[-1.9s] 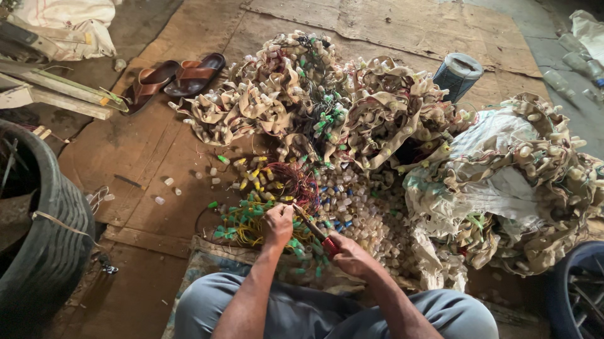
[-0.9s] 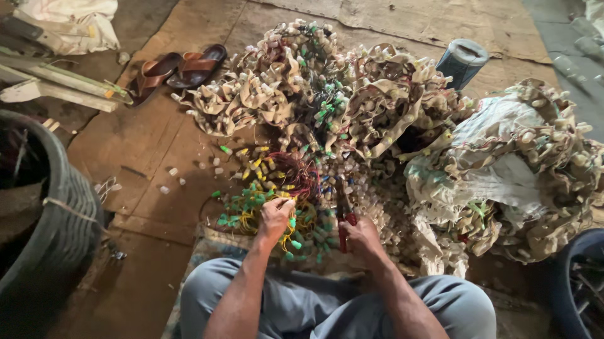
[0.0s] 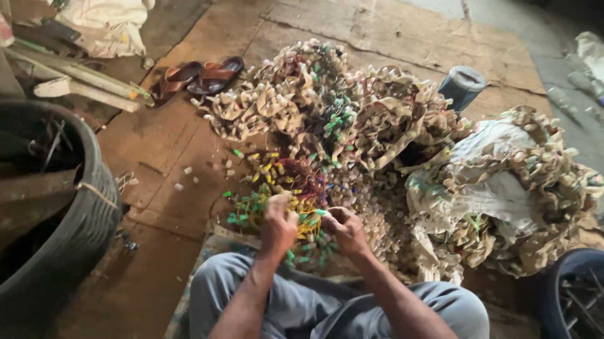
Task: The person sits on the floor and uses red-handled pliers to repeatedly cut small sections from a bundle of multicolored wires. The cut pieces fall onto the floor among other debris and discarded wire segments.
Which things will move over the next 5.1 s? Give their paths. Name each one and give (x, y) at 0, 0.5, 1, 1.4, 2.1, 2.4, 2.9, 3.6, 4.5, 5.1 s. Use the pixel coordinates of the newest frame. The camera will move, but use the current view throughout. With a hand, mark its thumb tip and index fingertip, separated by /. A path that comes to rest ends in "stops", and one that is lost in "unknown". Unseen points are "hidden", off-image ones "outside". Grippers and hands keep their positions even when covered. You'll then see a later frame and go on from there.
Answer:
red-handled pliers: (344, 225) (344, 225) (344, 225) (344, 225) (344, 225) (344, 225) (345, 229) (330, 208) (324, 204) (349, 179)
left hand: (293, 212)/(287, 193) (321, 221)/(323, 212) (320, 212)/(321, 207) (321, 213)/(321, 207) (317, 211)/(317, 204) (322, 209)/(321, 207) (308, 203)/(309, 199) (296, 194)/(299, 193) (299, 199)/(300, 197) (297, 194)/(299, 190)
right hand: (325, 216)/(323, 215) (331, 212)/(328, 221) (332, 214)/(327, 204) (332, 214)/(330, 210) (337, 203)/(333, 208) (331, 208)/(328, 210) (344, 235)/(351, 235) (337, 243)/(333, 237) (336, 247)/(332, 240) (342, 213)/(342, 220)

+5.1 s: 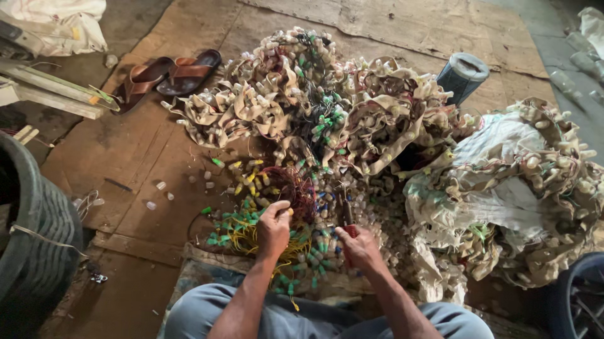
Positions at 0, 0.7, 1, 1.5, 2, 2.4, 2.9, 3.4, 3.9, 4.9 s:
red-handled pliers: (346, 218) (347, 241) (349, 247) (356, 270) (356, 270) (356, 270) (356, 270) (356, 270) (356, 270) (341, 254)
left hand: (287, 210)/(289, 204) (300, 235)/(297, 232) (299, 234)/(297, 228) (298, 237)/(296, 235) (312, 235)/(312, 228) (313, 238)/(313, 233) (308, 237)/(311, 232) (308, 237)/(310, 233) (309, 237)/(308, 233) (311, 227)/(310, 227)
right hand: (339, 229)/(339, 236) (344, 240)/(347, 238) (326, 237)/(325, 223) (310, 241)/(308, 229) (327, 227)/(326, 228) (326, 226)/(324, 234) (322, 228)/(321, 232) (343, 217)/(349, 207) (323, 230)/(320, 229) (346, 241)/(350, 237)

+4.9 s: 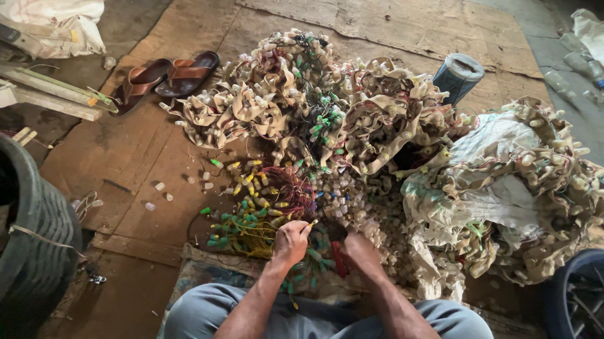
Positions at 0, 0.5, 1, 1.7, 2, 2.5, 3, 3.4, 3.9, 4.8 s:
red-handled pliers: (338, 250) (345, 233) (329, 254) (329, 250) (324, 247) (344, 239) (339, 249) (339, 273) stops
left hand: (309, 226)/(308, 226) (304, 223)/(304, 222) (304, 223)/(303, 226) (301, 229)/(303, 230) (302, 224)/(303, 226) (298, 213)/(299, 211) (301, 242)/(298, 234) (308, 231)/(311, 217) (314, 243)/(319, 233) (313, 239)/(318, 231)
right hand: (344, 240)/(348, 236) (342, 251)/(343, 243) (344, 278)/(340, 270) (345, 275)/(340, 266) (328, 262)/(333, 266) (340, 250)/(348, 261) (337, 256)/(341, 257) (321, 238)/(325, 227) (326, 225)/(329, 245) (328, 234)/(325, 228)

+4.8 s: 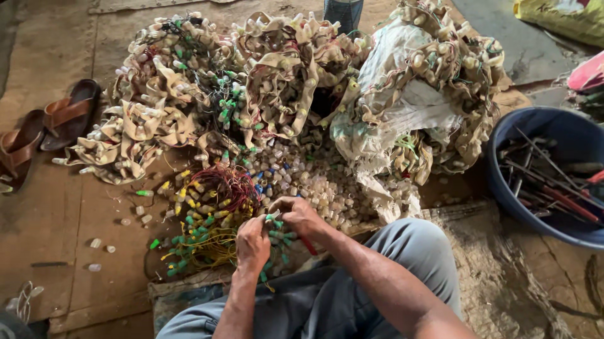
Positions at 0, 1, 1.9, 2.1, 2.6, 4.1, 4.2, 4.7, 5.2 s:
red-handled pliers: (308, 245) (308, 245) (282, 225) (271, 222) (247, 237) (201, 271) stops
left hand: (265, 225)/(266, 215) (262, 227)/(263, 220) (251, 215)/(253, 214) (244, 211)/(247, 214) (244, 211)/(245, 213) (264, 233)/(262, 231) (264, 235)/(263, 231) (263, 231)/(265, 217) (263, 230)/(266, 222)
right hand: (273, 215)/(269, 210) (279, 210)/(279, 213) (298, 235)/(304, 237) (298, 234)/(298, 226) (295, 247)/(290, 240) (285, 225)/(282, 214) (278, 236)/(273, 229) (282, 208)/(282, 213) (279, 215)/(279, 209)

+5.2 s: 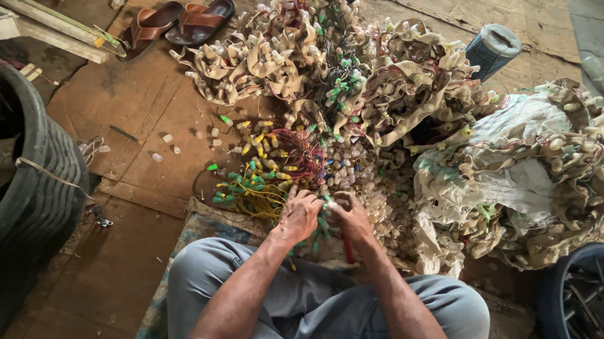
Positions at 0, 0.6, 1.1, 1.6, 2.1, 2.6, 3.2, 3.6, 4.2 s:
red-handled pliers: (347, 247) (347, 247) (347, 247) (347, 247) (347, 235) (347, 213) (337, 221) (323, 225) (340, 201)
left hand: (313, 212)/(320, 206) (313, 210)/(319, 206) (313, 211)/(319, 206) (313, 213)/(315, 208) (316, 204)/(317, 203) (311, 195)/(312, 197) (307, 194)/(305, 196) (303, 201)/(306, 201) (312, 200)/(309, 201)
right hand: (335, 206)/(336, 201) (337, 209)/(333, 198) (354, 203)/(363, 183) (334, 203)/(330, 203) (342, 212)/(350, 203) (346, 231)/(345, 219) (356, 241)/(350, 230) (350, 238)/(348, 228) (345, 213)/(350, 225)

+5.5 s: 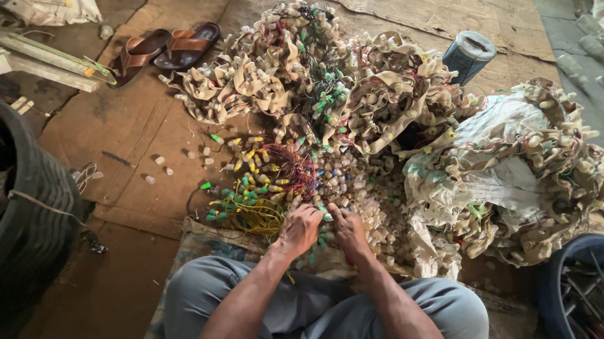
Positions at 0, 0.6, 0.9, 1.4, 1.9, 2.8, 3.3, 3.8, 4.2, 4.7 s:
red-handled pliers: (348, 257) (348, 257) (348, 257) (348, 257) (345, 243) (352, 210) (313, 221) (315, 218) (345, 213) (343, 215)
left hand: (315, 223)/(322, 214) (311, 221)/(318, 215) (312, 221)/(317, 216) (306, 217)/(306, 205) (315, 209)/(316, 206) (306, 200)/(306, 198) (293, 190)/(291, 188) (295, 194)/(295, 188) (296, 193)/(296, 189) (311, 206)/(309, 197)
right hand: (331, 206)/(332, 222) (330, 214)/(327, 214) (348, 212)/(343, 198) (335, 208)/(333, 206) (340, 237)/(351, 231) (353, 225)/(351, 223) (329, 254)/(324, 242) (324, 240)/(329, 235) (340, 214)/(341, 230) (346, 227)/(347, 227)

